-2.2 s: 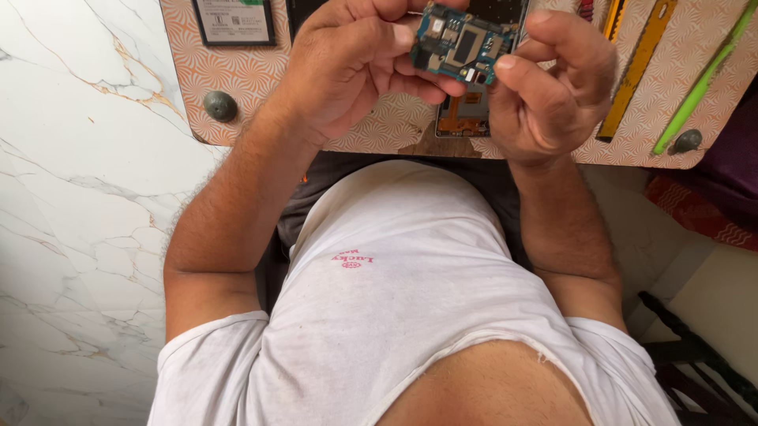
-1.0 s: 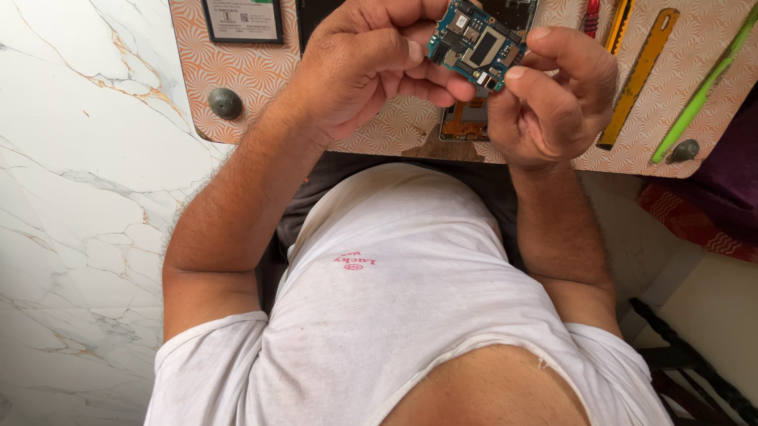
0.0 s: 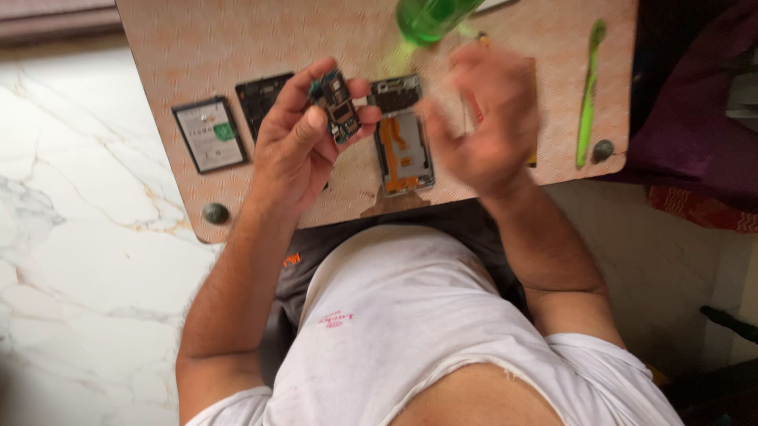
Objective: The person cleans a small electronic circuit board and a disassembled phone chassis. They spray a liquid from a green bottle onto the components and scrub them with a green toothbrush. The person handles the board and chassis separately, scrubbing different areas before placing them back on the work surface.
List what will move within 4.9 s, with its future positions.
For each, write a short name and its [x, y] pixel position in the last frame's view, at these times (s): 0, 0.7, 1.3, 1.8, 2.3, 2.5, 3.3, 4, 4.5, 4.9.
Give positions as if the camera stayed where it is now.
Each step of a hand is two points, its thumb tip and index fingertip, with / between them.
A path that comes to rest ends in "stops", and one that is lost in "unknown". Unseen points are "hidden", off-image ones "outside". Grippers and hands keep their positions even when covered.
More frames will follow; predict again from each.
small phone circuit board: [335, 105] [327, 105] [333, 111] [336, 118] stops
green spray bottle: [432, 14] outside [485, 88] [425, 160] [428, 167] [428, 168] [427, 160] [429, 182] [437, 171] [433, 171]
left hand: [317, 113]/[328, 63] [300, 106]/[318, 59] [298, 103]/[329, 78] [301, 113]/[331, 94] [305, 111]/[341, 101] [304, 110]/[343, 103] [310, 114]/[340, 91] [301, 106]/[336, 92] [303, 105]/[341, 95] [302, 107]/[340, 97]
right hand: [420, 104]/[462, 73] [405, 25]/outside [473, 123]/[576, 4] [405, 176]/[398, 114] [406, 185]/[407, 116] [402, 186]/[405, 120] [404, 173]/[406, 99] [409, 195]/[397, 132] [410, 183]/[419, 118] [410, 184]/[414, 122]

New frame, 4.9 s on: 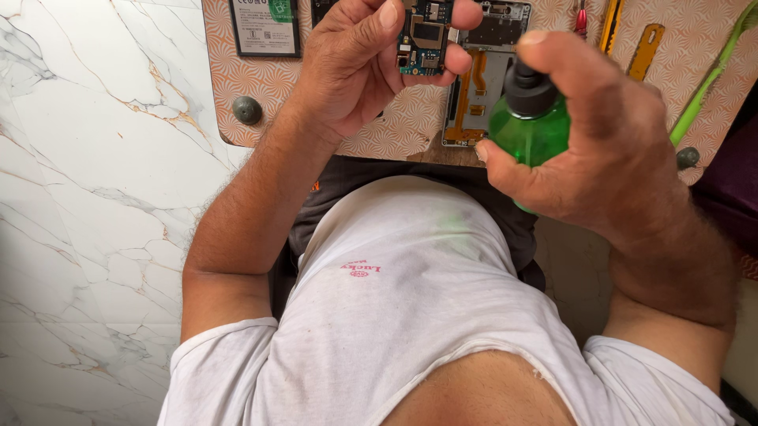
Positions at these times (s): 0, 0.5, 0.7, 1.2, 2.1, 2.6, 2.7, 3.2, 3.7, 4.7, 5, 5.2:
small phone circuit board: [425, 32] [428, 29] [426, 30] [428, 37] [398, 33] [400, 41] [398, 39] [399, 40] [398, 37] [392, 31] stops
green spray bottle: [531, 128] [563, 90] hidden hidden hidden hidden hidden hidden hidden hidden hidden hidden
green toothbrush: [708, 78] [708, 78] [708, 78] [708, 78] [702, 103] [469, 65] [456, 77] [457, 65] [434, 68] [442, 64] [455, 70] [465, 73]
left hand: [384, 4]/[431, 4] [395, 10]/outside [394, 13]/outside [405, 32]/outside outside/[413, 19] outside/[440, 15] outside/[438, 10] outside outside outside outside outside
right hand: [486, 138]/[546, 56] [516, 91]/outside unknown

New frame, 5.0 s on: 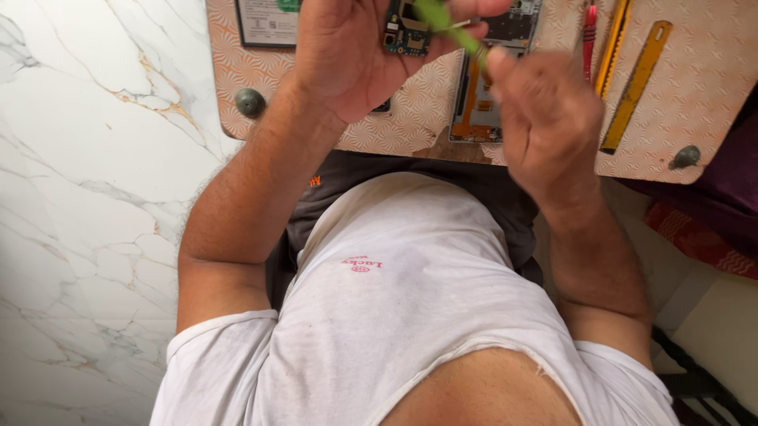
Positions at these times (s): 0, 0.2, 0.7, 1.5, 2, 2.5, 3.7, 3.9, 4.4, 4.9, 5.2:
small phone circuit board: [409, 19] [408, 17] [412, 12] [421, 33] [418, 39] [418, 37] [416, 36] [416, 32] [417, 33] [424, 32] [424, 30]
green toothbrush: [489, 60] [500, 64] [485, 79] [505, 65] [528, 55] [514, 33] [520, 39] [510, 43] [502, 58] [509, 64] [495, 84]
left hand: outside outside outside outside outside [411, 50]/outside [392, 2]/[456, 13] outside/[443, 3] outside/[438, 5] outside/[447, 10] outside/[427, 15]
right hand: [493, 86]/[486, 61] [494, 89]/[491, 68] [487, 93]/[478, 75] [521, 68]/[505, 52] [526, 74]/[515, 52] [512, 59]/[509, 39] [513, 62]/[507, 40] [515, 58]/[502, 39] [502, 78]/[493, 60] [518, 79]/[501, 62] [503, 87]/[490, 67]

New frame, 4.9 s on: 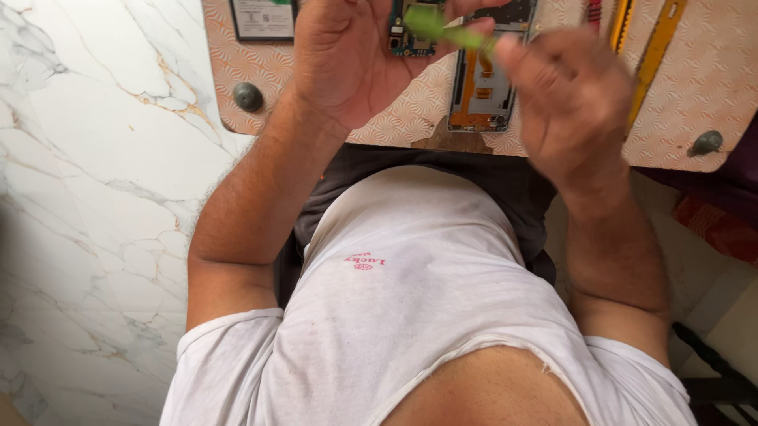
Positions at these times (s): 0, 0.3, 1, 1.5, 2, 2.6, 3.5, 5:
green toothbrush: [500, 47] [485, 68] [506, 54] [510, 28] [492, 28] [496, 30] [493, 48] [537, 40]
left hand: outside outside/[417, 0] outside/[439, 0] outside [427, 36]/outside [419, 54]/outside [415, 62]/outside [423, 42]/outside
right hand: [520, 64]/[500, 46] [504, 73]/[487, 52] [523, 65]/[510, 50] [509, 50]/[508, 26] [501, 48]/[496, 25] [510, 50]/[505, 18] [508, 63]/[511, 33] [541, 61]/[533, 40]

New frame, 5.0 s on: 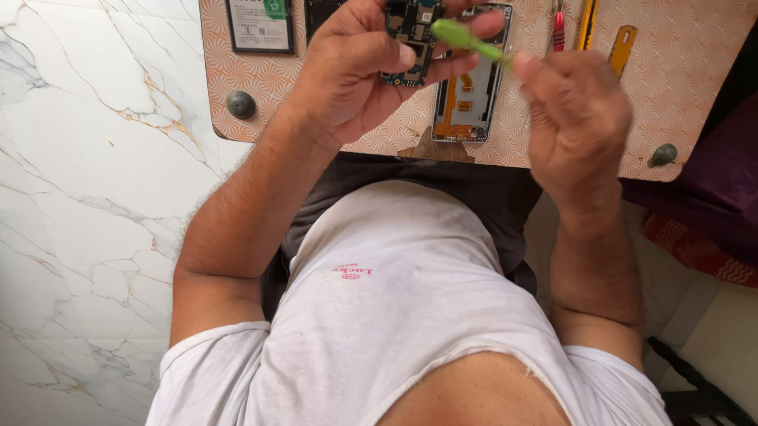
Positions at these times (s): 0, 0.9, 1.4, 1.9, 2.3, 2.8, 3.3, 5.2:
small phone circuit board: [411, 41] [415, 20] [414, 22] [383, 22] [418, 38] [409, 31] [413, 31] [393, 21]
green spray bottle: hidden hidden hidden outside [649, 182] [501, 135] [502, 132] hidden
green toothbrush: [512, 62] [577, 80] [656, 72] stops
left hand: [409, 61]/[448, 8] [408, 31]/outside outside outside outside outside outside outside
right hand: [516, 81]/[508, 62] [580, 102]/[588, 90] unknown

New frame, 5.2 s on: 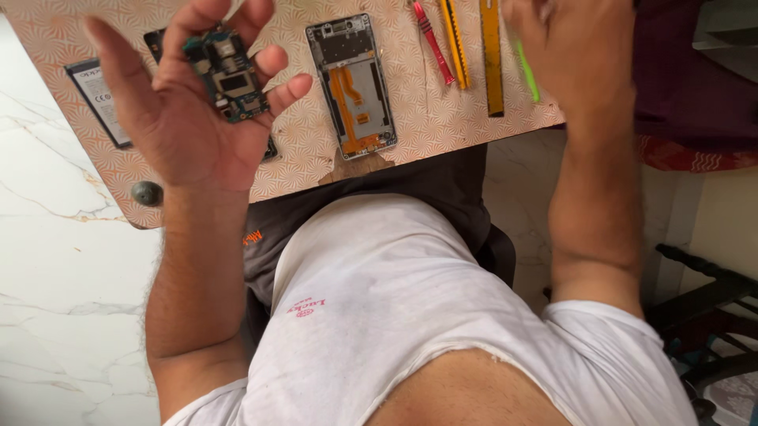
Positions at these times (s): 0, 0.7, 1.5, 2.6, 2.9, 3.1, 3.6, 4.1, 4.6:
small phone circuit board: [226, 76] [260, 87] [265, 87] [256, 89] [251, 93] [262, 89] [272, 87] [252, 94] [256, 91]
green toothbrush: [521, 50] [339, 73] [323, 89] [343, 95] [347, 99] [324, 91] [341, 72] [342, 100] [334, 114]
left hand: [78, 55]/[215, 41] [271, 109]/[272, 37] [276, 113]/[279, 35] [266, 105]/[275, 61] [254, 95]/[266, 59] [269, 103]/[273, 62] [282, 112]/[291, 53] [250, 86]/[262, 72] [179, 54]/[251, 68]

